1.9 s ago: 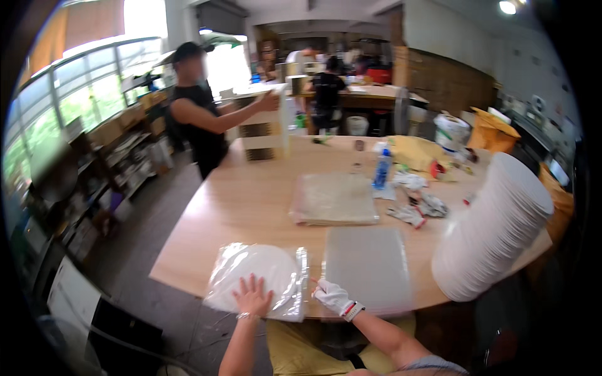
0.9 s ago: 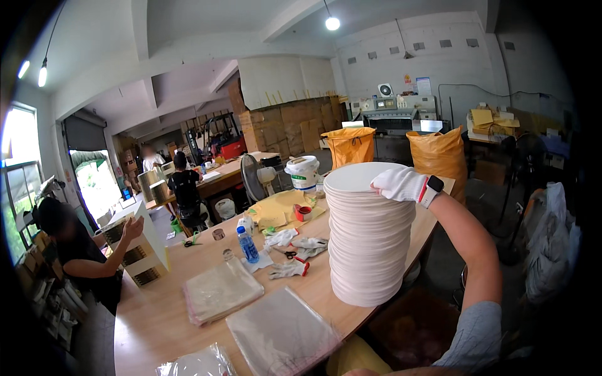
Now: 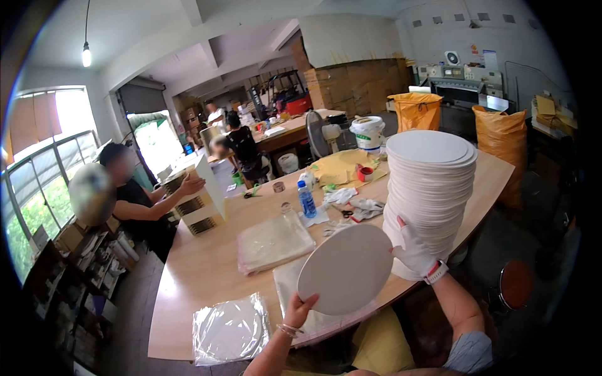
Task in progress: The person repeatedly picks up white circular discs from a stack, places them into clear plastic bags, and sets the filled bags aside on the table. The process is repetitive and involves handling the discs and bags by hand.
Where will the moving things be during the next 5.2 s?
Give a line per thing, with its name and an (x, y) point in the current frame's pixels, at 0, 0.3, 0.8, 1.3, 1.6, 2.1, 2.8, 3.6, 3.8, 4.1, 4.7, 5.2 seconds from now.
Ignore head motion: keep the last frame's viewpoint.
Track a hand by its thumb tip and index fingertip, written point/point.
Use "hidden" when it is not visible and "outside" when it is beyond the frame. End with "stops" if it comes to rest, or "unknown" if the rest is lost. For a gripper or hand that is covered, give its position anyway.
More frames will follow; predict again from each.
white circular disc: (345, 269) (326, 290) (372, 288) (363, 340) (351, 317) (346, 303) (324, 299) stops
clear plastic bag: (306, 296) (306, 296) (315, 293) (322, 290) (321, 289) (323, 292) (332, 302) (321, 305) stops
left hand: (317, 296)/(318, 289) (298, 306)/(294, 298) (321, 324)/(321, 318) (325, 314)/(323, 313) (305, 307)/(302, 304) (342, 311)/(337, 307) (359, 342)/(361, 339) (313, 354)/(321, 351) (312, 353)/(322, 352) (311, 363)/(322, 362) (301, 363)/(316, 360) (299, 368)/(291, 358)
right hand: (392, 248)/(394, 227) (358, 286)/(356, 278) (411, 294)/(405, 290) (404, 334)/(398, 336) (383, 328)/(382, 328) (374, 319)/(371, 317) (350, 325)/(345, 325) (356, 316)/(353, 319) (368, 304)/(368, 302) (323, 358)/(325, 354) (462, 333)/(467, 327) (377, 316)/(372, 310)

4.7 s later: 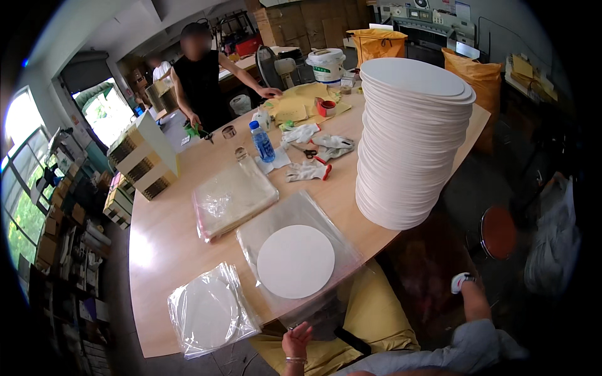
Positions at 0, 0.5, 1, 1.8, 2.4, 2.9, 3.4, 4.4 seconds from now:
white circular disc: (295, 261) (295, 261) (299, 262) (304, 267) (302, 268) (303, 270) (300, 269) (207, 308)
clear plastic bag: (299, 267) (299, 267) (299, 262) (302, 265) (299, 268) (303, 273) (298, 271) (204, 312)
left hand: (289, 330)/(303, 323) (288, 337)/(277, 326) (288, 324)/(288, 324) (277, 308)/(277, 312) (318, 298)/(304, 284) (311, 304)/(315, 304) (303, 298)/(304, 294) (222, 320)/(205, 313)
right hand: (449, 281)/(453, 274) (360, 270)/(353, 264) (361, 262)/(359, 262) (349, 254)/(359, 256) (351, 249)/(361, 248) (359, 274)/(357, 265) (372, 248)/(363, 250) (253, 307)/(249, 305)

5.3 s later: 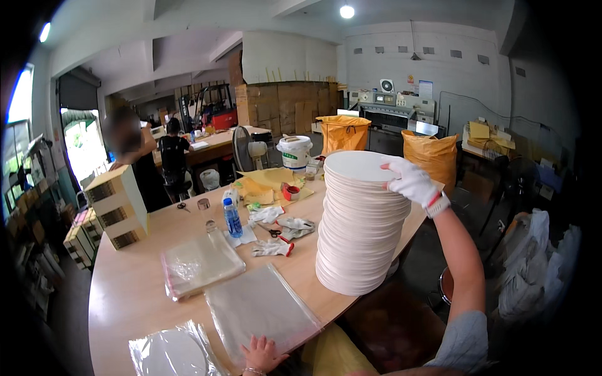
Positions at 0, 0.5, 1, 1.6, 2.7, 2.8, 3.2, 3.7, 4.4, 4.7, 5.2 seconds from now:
white circular disc: (363, 166) (362, 166) (362, 191) (275, 306) (317, 357) (304, 353) (299, 324) (303, 330) (274, 317) stops
clear plastic bag: (261, 315) (261, 315) (261, 315) (261, 315) (259, 313) (258, 313) (263, 314) (274, 324) stops
left hand: (278, 354)/(270, 342) (288, 354)/(281, 342) (345, 294)/(346, 275) (254, 334)/(252, 327) (259, 342)/(258, 341) (256, 342)/(254, 340) (262, 339)/(260, 338) (311, 352)/(311, 350) (298, 366)/(291, 363) (279, 372)/(285, 372) (274, 371)/(286, 370)
right hand: (391, 179)/(385, 171) (382, 179)/(376, 175) (384, 217)/(383, 213) (314, 293)/(310, 277) (354, 342)/(348, 342) (341, 343)/(336, 343) (328, 339)/(327, 337) (327, 343)/(326, 340) (312, 335)/(307, 338) (313, 336)/(307, 337) (320, 321)/(320, 319)

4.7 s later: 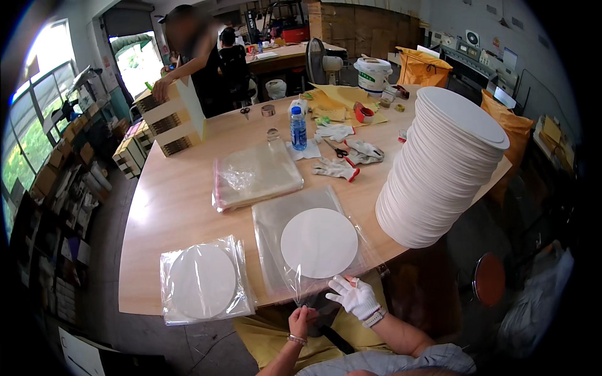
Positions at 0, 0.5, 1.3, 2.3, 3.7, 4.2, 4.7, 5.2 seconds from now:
white circular disc: (319, 243) (319, 243) (319, 243) (318, 253) (325, 257) (344, 265) (200, 272) (206, 277)
clear plastic bag: (323, 250) (323, 251) (329, 251) (331, 248) (328, 258) (342, 267) (200, 275) (205, 278)
left hand: (305, 307)/(311, 308) (301, 304)/(312, 305) (292, 312)/(305, 312) (284, 294)/(284, 298) (312, 299)/(317, 299) (332, 296)/(332, 294) (195, 306)/(173, 298) (221, 293)/(206, 280)
right hand: (354, 279)/(347, 278) (365, 263)/(366, 261) (450, 290)/(454, 281) (368, 255)/(370, 257) (380, 267)/(379, 273) (384, 274)/(385, 265) (242, 285)/(238, 284) (257, 287)/(258, 284)

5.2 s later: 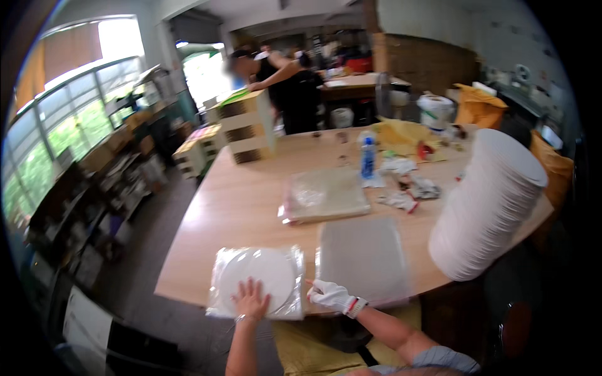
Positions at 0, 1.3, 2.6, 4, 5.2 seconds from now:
white circular disc: (511, 158) (436, 253) (424, 283) (386, 296) (380, 268)
clear plastic bag: (363, 259) (363, 259) (356, 264) (360, 261) (382, 277)
left hand: (269, 298)/(256, 284) (413, 270)/(413, 258) (348, 295)/(347, 289) (342, 288)/(343, 290) (374, 327)/(369, 319)
right hand: (308, 296)/(308, 294) (445, 295)/(443, 284) (455, 294)/(450, 289) (409, 317)/(407, 316) (396, 302)/(391, 300)

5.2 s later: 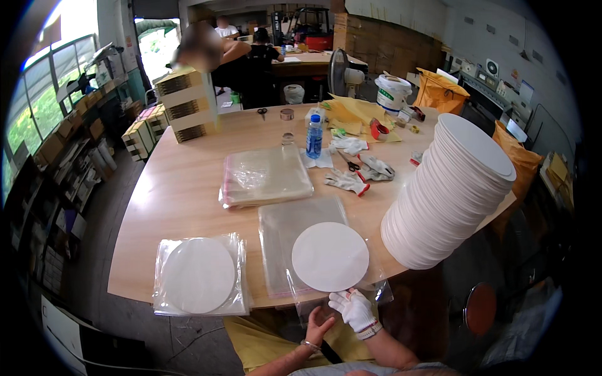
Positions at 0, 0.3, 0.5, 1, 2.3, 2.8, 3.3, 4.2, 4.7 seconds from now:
left hand: (329, 317)/(323, 308) (301, 311)/(308, 313) (299, 313)/(308, 316) (294, 320)/(305, 320) (294, 319)/(298, 311) (296, 317)/(297, 315) (285, 300)/(284, 301) (290, 290)/(282, 293) (295, 285)/(282, 279)
right hand: (350, 292)/(344, 290) (375, 288)/(368, 289) (369, 283)/(370, 284) (304, 328)/(307, 324) (380, 295)/(380, 291) (383, 293)/(381, 289) (382, 274)/(382, 274) (378, 268)/(383, 273) (376, 270)/(379, 261)

